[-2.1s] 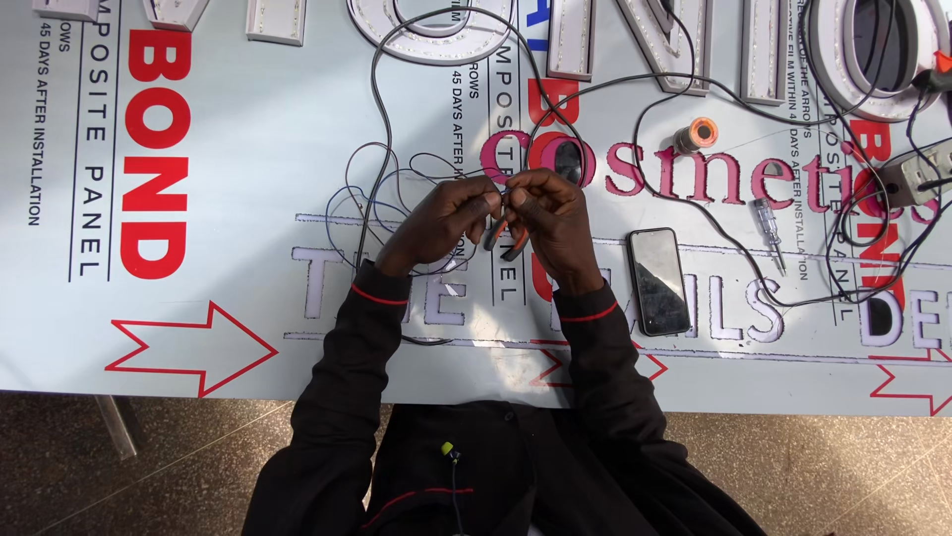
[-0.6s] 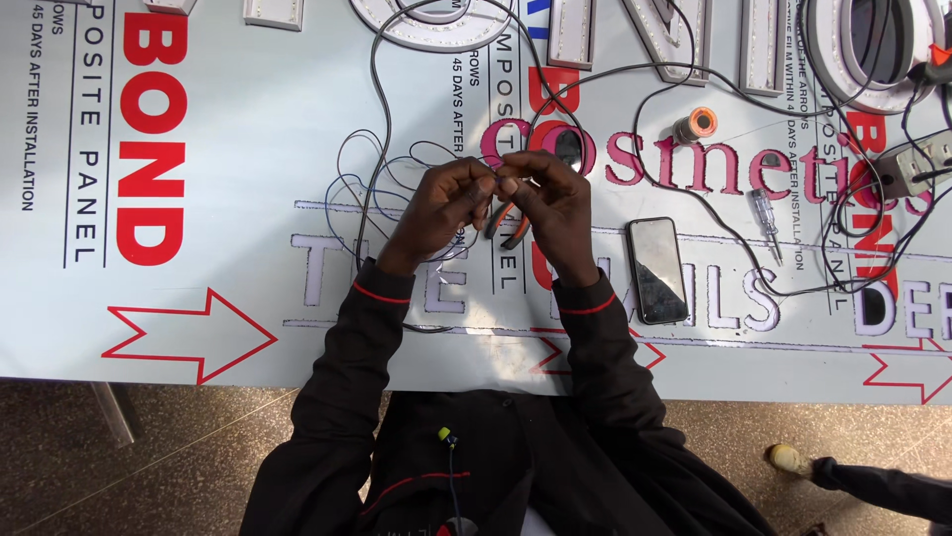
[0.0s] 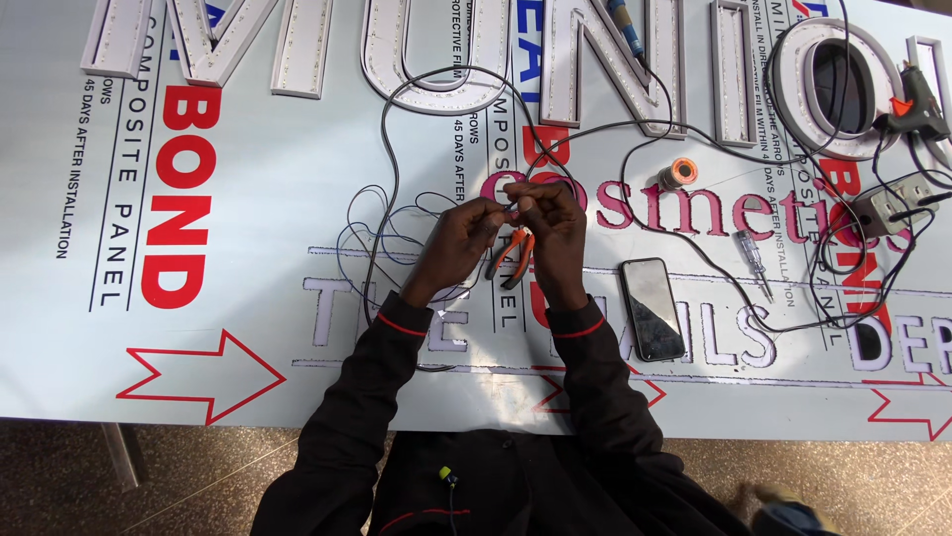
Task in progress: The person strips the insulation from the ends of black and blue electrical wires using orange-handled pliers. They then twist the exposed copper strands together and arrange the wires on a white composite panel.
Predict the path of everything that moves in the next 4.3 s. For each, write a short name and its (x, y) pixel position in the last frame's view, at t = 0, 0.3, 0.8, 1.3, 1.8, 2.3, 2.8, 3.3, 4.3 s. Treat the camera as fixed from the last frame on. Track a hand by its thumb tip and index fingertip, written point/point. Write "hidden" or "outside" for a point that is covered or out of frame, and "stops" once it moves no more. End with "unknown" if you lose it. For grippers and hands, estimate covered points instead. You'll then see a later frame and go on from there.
orange-handled pliers: (516, 246) (516, 246) (516, 246) (516, 246) (516, 246) (516, 246) (516, 246) (522, 224) (549, 227)
left hand: (498, 220)/(511, 228) (497, 213)/(510, 219) (480, 222)/(497, 222) (475, 229)/(489, 228) (473, 231)/(486, 231) (448, 217)/(463, 214) (430, 208)/(445, 203) (438, 207)/(451, 198) (445, 210)/(459, 202)
right hand: (522, 203)/(520, 199) (549, 182)/(551, 182) (589, 172)/(588, 171) (579, 181)/(579, 180) (583, 180)/(582, 178) (564, 172)/(563, 171) (545, 206)/(552, 200) (496, 241)/(531, 211) (531, 252)/(528, 225)

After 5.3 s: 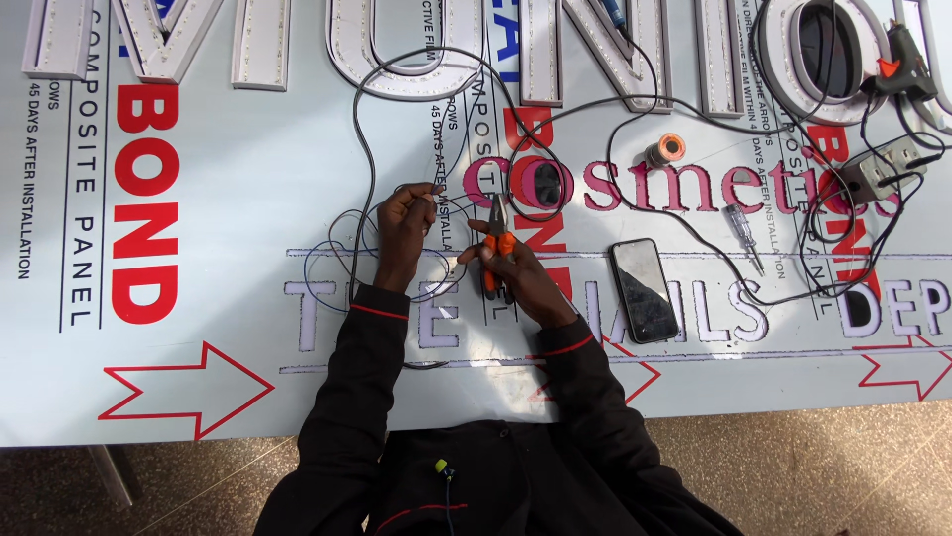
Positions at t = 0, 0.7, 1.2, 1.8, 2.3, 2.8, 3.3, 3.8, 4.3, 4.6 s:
orange-handled pliers: (498, 241) (479, 227) (478, 225) (488, 223) (507, 229) (510, 219) (499, 221) (498, 219) (504, 219) (508, 221)
thin black and blue wires: (387, 247) (397, 249) (397, 246) (403, 242) (414, 238) (418, 231) (405, 232) stops
left hand: (432, 205)/(444, 193) (456, 208)/(466, 183) (467, 221)/(468, 193) (479, 216)/(480, 224) (495, 216)/(498, 229) (495, 208)/(499, 216) (483, 215)/(485, 215) (484, 211)/(489, 211) (488, 212)/(490, 215) (477, 204)/(485, 210)
right hand: (481, 256)/(469, 227) (464, 249)/(467, 208) (468, 236)/(477, 190) (478, 234)/(480, 198) (494, 236)/(497, 217) (501, 230)/(506, 202) (487, 231)/(496, 195) (480, 235)/(477, 214) (486, 236)/(484, 221) (484, 231)/(487, 225)

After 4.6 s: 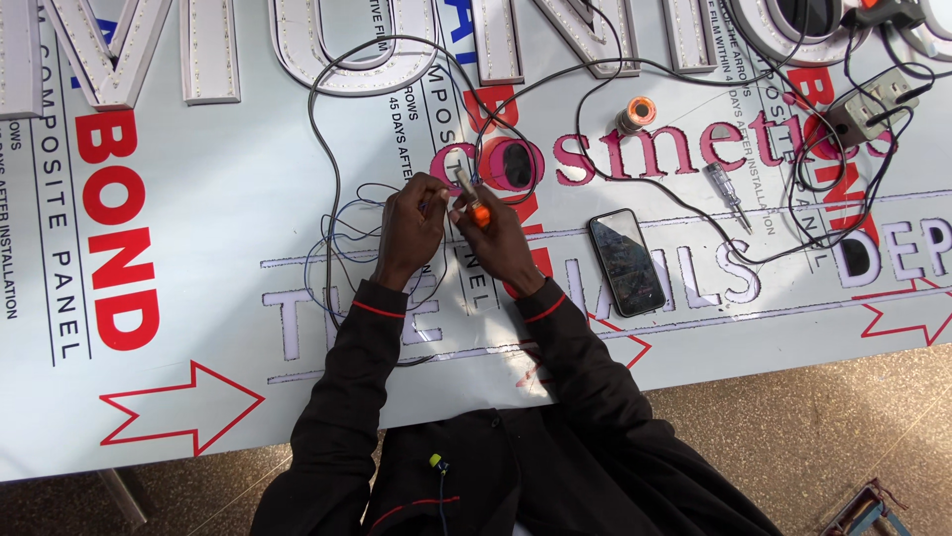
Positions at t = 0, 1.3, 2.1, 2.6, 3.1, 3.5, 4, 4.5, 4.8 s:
orange-handled pliers: (476, 208) (495, 209) (574, 160) (576, 156) (490, 209) (470, 215) (473, 218) (481, 218) (486, 213)
thin black and blue wires: (378, 235) (385, 236) (419, 242) (421, 242) (420, 227) (413, 231) stops
left hand: (441, 195)/(450, 200) (464, 236)/(467, 217) (432, 228)/(443, 232) (435, 228)/(446, 229) (443, 193)/(455, 177) (455, 212)/(448, 170) (459, 215)/(459, 183) (463, 212)/(455, 191) (468, 204)/(478, 209)
right hand: (453, 221)/(456, 215) (472, 228)/(474, 209) (550, 161)/(565, 145) (554, 155)/(567, 141) (475, 223)/(475, 204) (456, 231)/(452, 219) (462, 232)/(463, 217) (462, 231)/(468, 221) (468, 216)/(469, 213)

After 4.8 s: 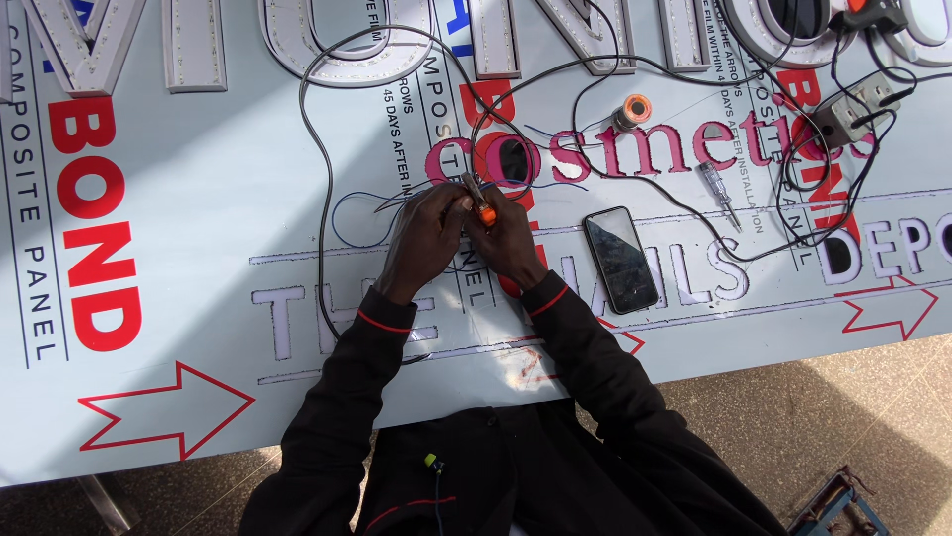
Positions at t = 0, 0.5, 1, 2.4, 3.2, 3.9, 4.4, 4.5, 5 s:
orange-handled pliers: (483, 210) (481, 206) (483, 205) (518, 177) (483, 202) (540, 142) (545, 138) (538, 138) (435, 209)
thin black and blue wires: (405, 223) (439, 215) (432, 212) (420, 221) (413, 227) (387, 241) (395, 241) (395, 241) (402, 226)
left hand: (467, 201)/(476, 206) (474, 211)/(470, 228) (471, 207)/(478, 215) (387, 199)/(404, 203) (444, 228)/(450, 238) (393, 234)/(412, 225) (395, 223)/(411, 225) (378, 210)/(395, 209) (385, 192)/(400, 179)
right hand: (465, 213)/(466, 210) (465, 206)/(467, 177) (463, 208)/(465, 185) (519, 169)/(492, 163) (447, 229)/(454, 209) (506, 149)/(525, 134) (513, 139)/(529, 125) (520, 135)/(520, 122) (420, 230)/(415, 208)

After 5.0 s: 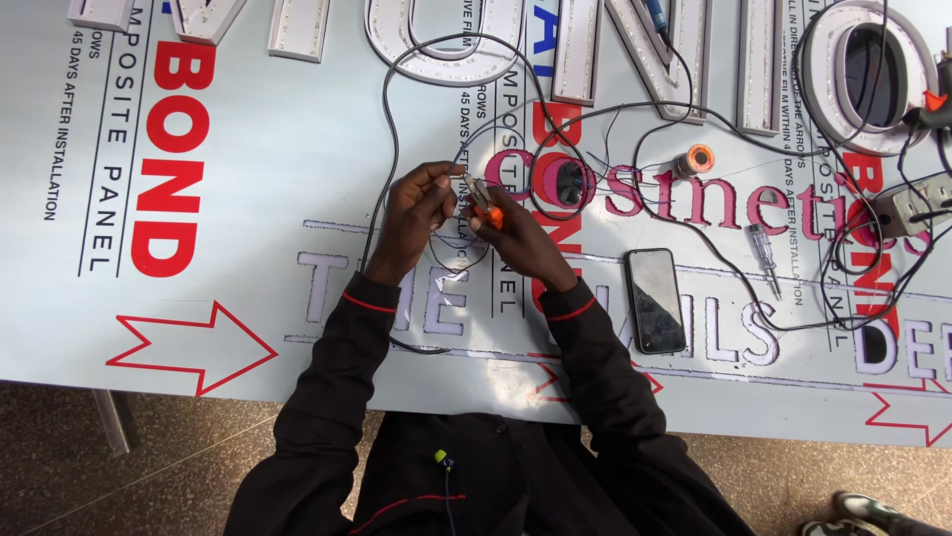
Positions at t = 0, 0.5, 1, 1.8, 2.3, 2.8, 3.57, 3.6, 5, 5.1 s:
orange-handled pliers: (488, 211) (478, 217) (489, 209) (473, 211) (485, 213) (507, 212) (509, 204) (508, 207) (573, 185) (585, 177)
thin black and blue wires: (454, 220) (445, 225) (451, 224) (447, 227) (452, 224) (453, 212) (467, 205) (466, 207) (453, 191) (452, 200)
left hand: (447, 185)/(463, 176) (468, 208)/(464, 180) (477, 207)/(479, 209) (460, 208)/(465, 214) (470, 206)/(479, 216) (498, 204)/(505, 215) (495, 204)/(496, 215) (493, 204)/(494, 215) (460, 157)/(468, 172) (467, 168)/(471, 182)
right hand: (470, 228)/(469, 206) (465, 239)/(464, 216) (472, 224)/(481, 208) (465, 226)/(470, 193) (480, 234)/(486, 203) (487, 219)/(494, 201) (506, 213)/(506, 176) (507, 212)/(505, 175) (553, 200)/(569, 182) (567, 187)/(581, 174)

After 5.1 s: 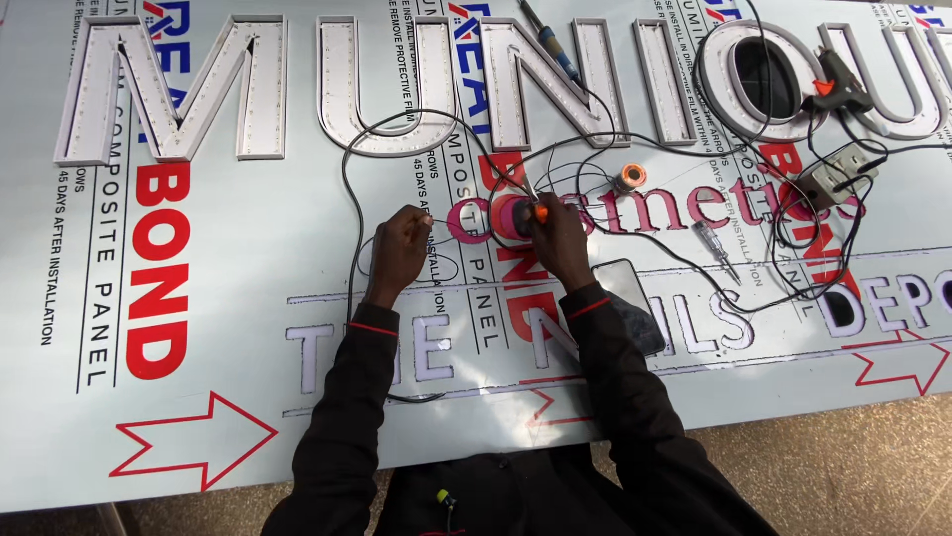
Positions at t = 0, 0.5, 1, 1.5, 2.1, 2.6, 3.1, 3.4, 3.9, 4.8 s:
orange-handled pliers: (537, 208) (559, 222) (545, 225) (492, 241) (543, 207) (557, 205) (562, 201) (564, 201) (526, 238) (458, 252)
thin black and blue wires: (419, 250) (419, 258) (424, 254) (420, 255) (412, 234) (419, 241) (416, 239) (417, 240) (408, 225) (419, 225)
left hand: (428, 220)/(434, 231) (425, 240)/(435, 247) (444, 250)/(454, 248) (460, 263)/(466, 237) (421, 260)/(436, 259) (418, 269)/(439, 265) (424, 259)/(436, 259) (427, 264)/(441, 263) (399, 240)/(408, 231) (445, 243)/(433, 216)
right hand: (523, 220)/(533, 206) (560, 247)/(559, 212) (520, 242)/(524, 236) (463, 262)/(469, 245) (514, 211)/(526, 198) (525, 205)/(540, 192) (532, 202)/(545, 187) (535, 201)/(547, 186) (508, 251)/(509, 227) (452, 275)/(444, 246)

